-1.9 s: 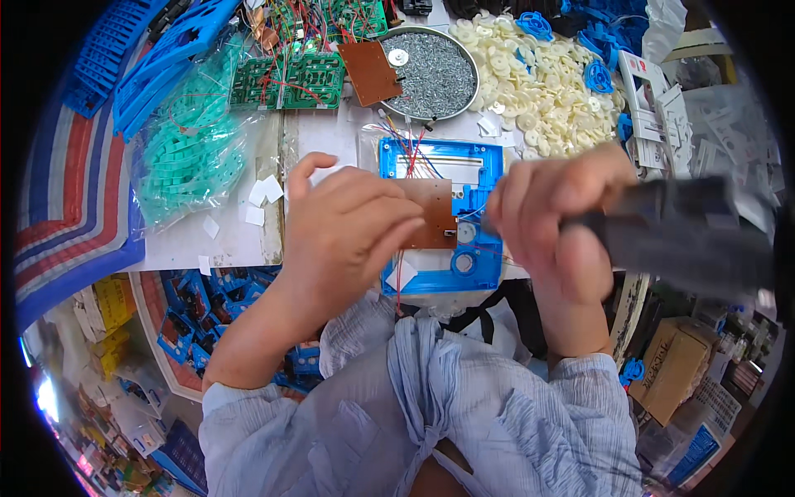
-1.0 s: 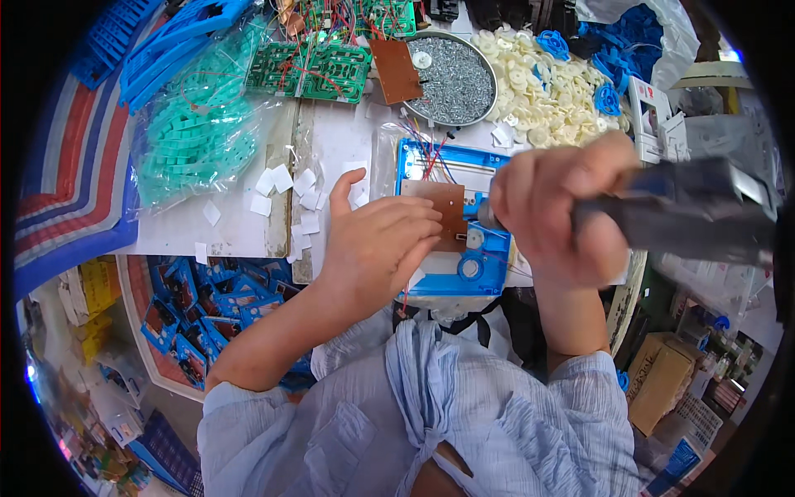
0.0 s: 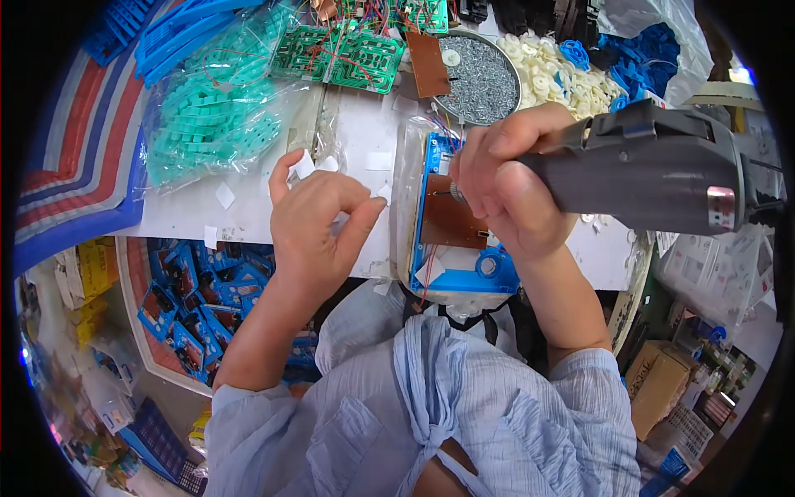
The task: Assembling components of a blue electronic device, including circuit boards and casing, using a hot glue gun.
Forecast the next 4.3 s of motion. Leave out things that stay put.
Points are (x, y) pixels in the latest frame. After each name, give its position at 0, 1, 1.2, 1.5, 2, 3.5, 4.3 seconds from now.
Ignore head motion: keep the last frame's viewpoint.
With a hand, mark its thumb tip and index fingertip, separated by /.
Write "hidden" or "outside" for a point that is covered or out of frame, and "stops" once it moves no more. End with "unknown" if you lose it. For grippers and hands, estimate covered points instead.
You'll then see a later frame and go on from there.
dark grey electric screwdriver: (627, 174) (661, 274) (638, 275) (626, 295) (632, 283) (721, 169) (721, 169)
left hand: (380, 202)/(364, 212) (443, 240)/(443, 229) (441, 262)/(437, 236) (433, 279)/(426, 246) (434, 279)/(424, 250) (404, 263)/(405, 240) (443, 284)/(452, 267)
right hand: (489, 175)/(495, 140) (597, 311)/(576, 226) (550, 295)/(540, 230) (480, 293)/(503, 256) (489, 294)/(498, 239) (458, 276)/(459, 265) (463, 284)/(466, 271)

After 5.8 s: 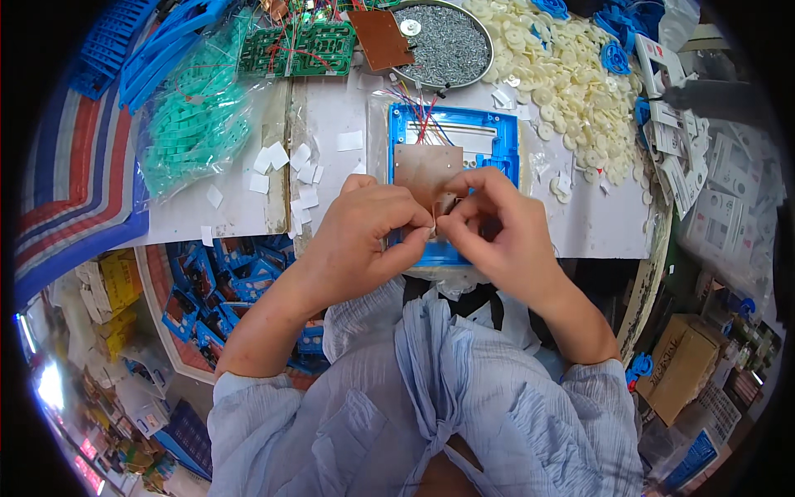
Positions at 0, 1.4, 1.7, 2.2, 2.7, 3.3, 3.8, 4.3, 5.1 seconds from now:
small copper foil square: hidden hidden hidden hidden (433, 221) (432, 239) (427, 241) (427, 230) (422, 228)
left hand: (418, 238)/(417, 233) (423, 238)/(418, 239) (422, 238)/(419, 244) (413, 227)/(414, 224) (417, 244)/(435, 201) (428, 242)/(426, 223) (425, 246)/(426, 231) (417, 233)/(414, 227) (409, 231)/(406, 224)
right hand: (449, 226)/(452, 216) (444, 243)/(441, 228) (447, 239)/(444, 228) (451, 236)/(450, 227) (453, 238)/(452, 227) (446, 262)/(443, 244) (456, 264)/(443, 244) (455, 252)/(440, 234) (439, 275)/(435, 231)

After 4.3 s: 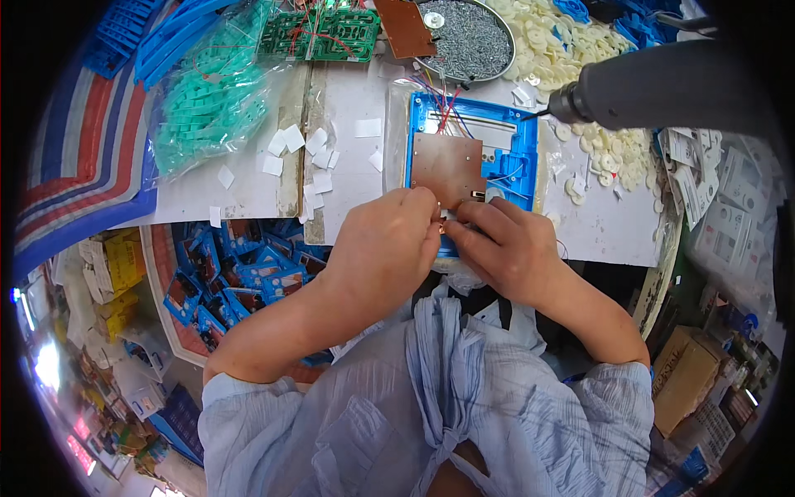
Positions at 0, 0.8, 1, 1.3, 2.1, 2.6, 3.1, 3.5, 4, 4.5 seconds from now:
small copper foil square: (442, 221) (437, 220) (434, 222) (429, 220) (427, 217) (425, 217) hidden hidden hidden hidden
small metal switch on red wires: hidden hidden hidden (369, 245) (359, 175) (374, 169) (464, 220) (510, 229) (501, 258) (498, 257)
left hand: (432, 223)/(429, 217) (424, 221)/(422, 213) (420, 223)/(418, 213) (357, 210)/(348, 189) (387, 168)/(384, 184) (397, 167)/(400, 182) (447, 232)/(443, 225) (443, 251)/(452, 228) (411, 261)/(435, 227) (410, 263)/(446, 232)
right hand: (468, 246)/(455, 226) (451, 269)/(450, 224) (449, 270)/(447, 223) (450, 269)/(445, 219) (456, 283)/(436, 224) (448, 280)/(433, 217) (474, 266)/(471, 209) (508, 248)/(509, 227) (503, 273)/(513, 271) (498, 268)/(506, 258)

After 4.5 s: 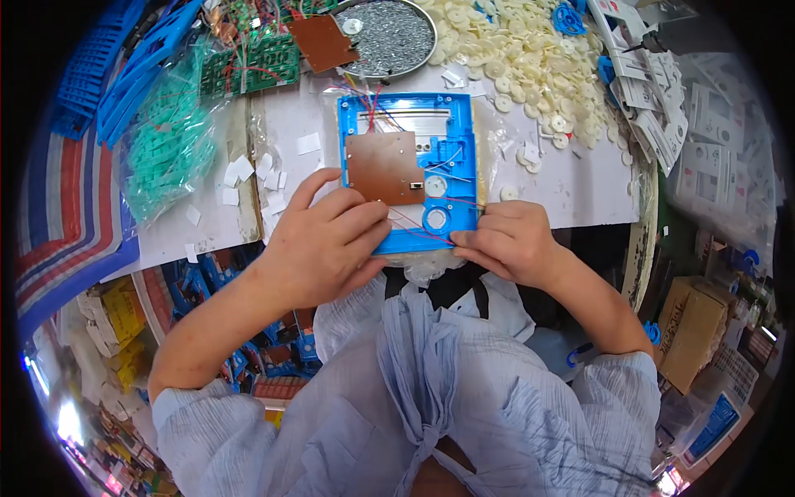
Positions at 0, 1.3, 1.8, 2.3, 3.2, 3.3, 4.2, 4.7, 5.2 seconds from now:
left hand: (371, 265)/(396, 228) (373, 167)/(365, 153) (363, 150)/(358, 143) (379, 129)/(360, 114) (385, 193)/(396, 172) (383, 195)/(395, 174) (392, 140)/(362, 122) (389, 156)/(365, 149) (402, 126)/(397, 120)
right hand: (460, 254)/(465, 242) (392, 132)/(408, 123) (391, 126)/(406, 119) (407, 144)/(414, 138) (404, 281)/(388, 227) (407, 269)/(393, 217) (391, 102)/(378, 91) (418, 125)/(423, 113) (438, 120)/(440, 101)

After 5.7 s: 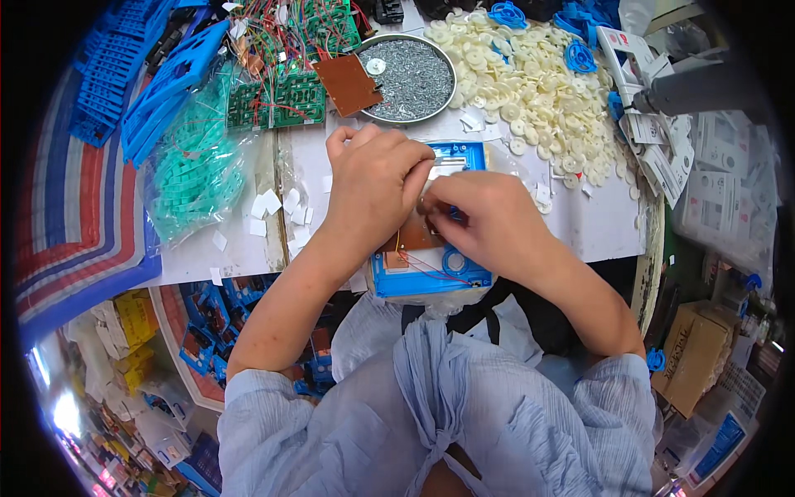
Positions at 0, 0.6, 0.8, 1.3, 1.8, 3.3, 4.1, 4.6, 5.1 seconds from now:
left hand: (425, 166)/(423, 159) (436, 186)/(434, 181) (437, 189)/(436, 184) (437, 198)/(434, 194) (444, 172)/(444, 164) (421, 184)/(433, 174) (417, 198)/(437, 190) (399, 191)/(413, 184) (407, 190)/(426, 180)
right hand: (443, 214)/(441, 206) (457, 222)/(461, 215) (460, 219)/(465, 213) (458, 217)/(464, 213) (471, 207)/(468, 194) (459, 195)/(459, 186) (491, 204)/(475, 188) (451, 185)/(460, 183) (450, 186)/(458, 175)

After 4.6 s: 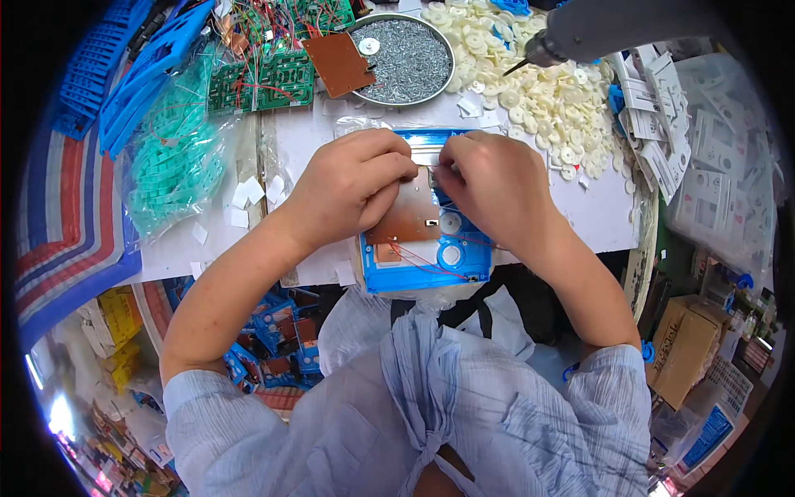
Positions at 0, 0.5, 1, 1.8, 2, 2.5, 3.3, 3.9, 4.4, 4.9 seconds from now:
small black connector with coloured wires: hidden hidden hidden hidden hidden hidden (344, 143) (380, 147) (412, 160) (425, 175)
left hand: (392, 179)/(406, 172) (400, 178)/(420, 167) (403, 176)/(421, 164) (406, 184)/(432, 176) (404, 188)/(430, 179) (413, 191)/(426, 180) (362, 197)/(350, 132) (380, 156)/(384, 132) (401, 172)/(399, 150) (406, 180)/(410, 173)
right hand: (446, 173)/(455, 171) (446, 174)/(454, 163) (442, 179)/(447, 175) (462, 249)/(441, 212) (462, 246)/(446, 213) (465, 225)/(451, 204) (421, 202)/(414, 173) (411, 268)/(398, 227) (432, 175)/(433, 155) (447, 197)/(432, 150)

